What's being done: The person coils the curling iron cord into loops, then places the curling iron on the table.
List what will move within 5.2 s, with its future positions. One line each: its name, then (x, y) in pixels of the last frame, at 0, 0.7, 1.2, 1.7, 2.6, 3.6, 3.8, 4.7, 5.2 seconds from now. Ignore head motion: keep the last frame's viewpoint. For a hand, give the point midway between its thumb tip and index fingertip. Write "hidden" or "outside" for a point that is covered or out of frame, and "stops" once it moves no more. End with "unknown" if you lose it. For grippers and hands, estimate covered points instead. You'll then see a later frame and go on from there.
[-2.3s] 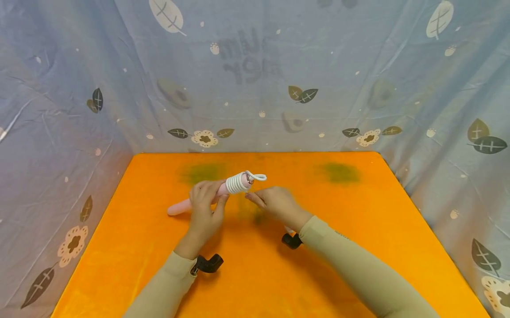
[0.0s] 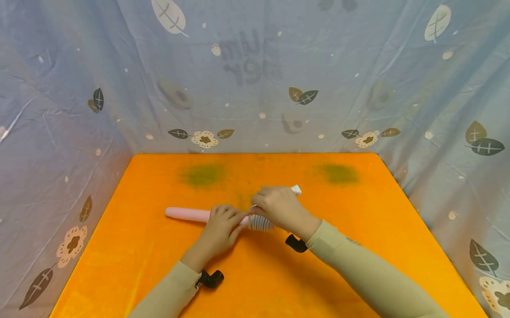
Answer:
pink curling iron: (221, 218) (225, 223) (223, 215) (219, 210) (215, 207) (215, 204) (216, 203) (223, 215) (223, 213)
white curling iron cord: (261, 222) (262, 228) (257, 216) (253, 207) (251, 202) (249, 196) (249, 196) (262, 216) (263, 212)
left hand: (248, 222) (250, 229) (245, 218) (242, 209) (240, 206) (237, 201) (239, 199) (250, 216) (250, 214)
right hand: (255, 213) (264, 199) (261, 206) (266, 214) (257, 219) (263, 222) (255, 234) (257, 208) (271, 206)

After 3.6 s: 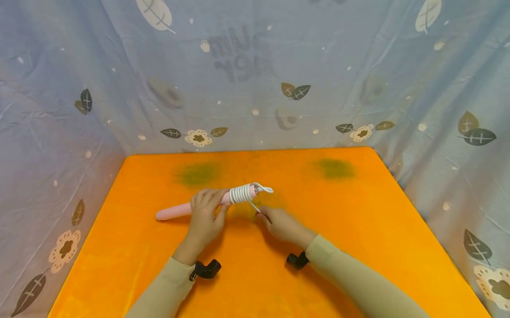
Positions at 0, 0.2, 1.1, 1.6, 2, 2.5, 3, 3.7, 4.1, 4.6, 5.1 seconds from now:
pink curling iron: (209, 203) (209, 202) (217, 214) (217, 212) (220, 216) (220, 215) (218, 207) (218, 194) stops
white curling iron cord: (243, 194) (244, 194) (256, 214) (257, 210) (257, 215) (256, 214) (256, 200) (256, 182) (257, 184) stops
left hand: (231, 199) (233, 198) (244, 214) (244, 212) (245, 218) (244, 216) (244, 202) (245, 184) (247, 186) (233, 187) (231, 189)
right hand: (258, 220) (250, 232) (251, 206) (265, 204) (256, 198) (252, 204) unknown

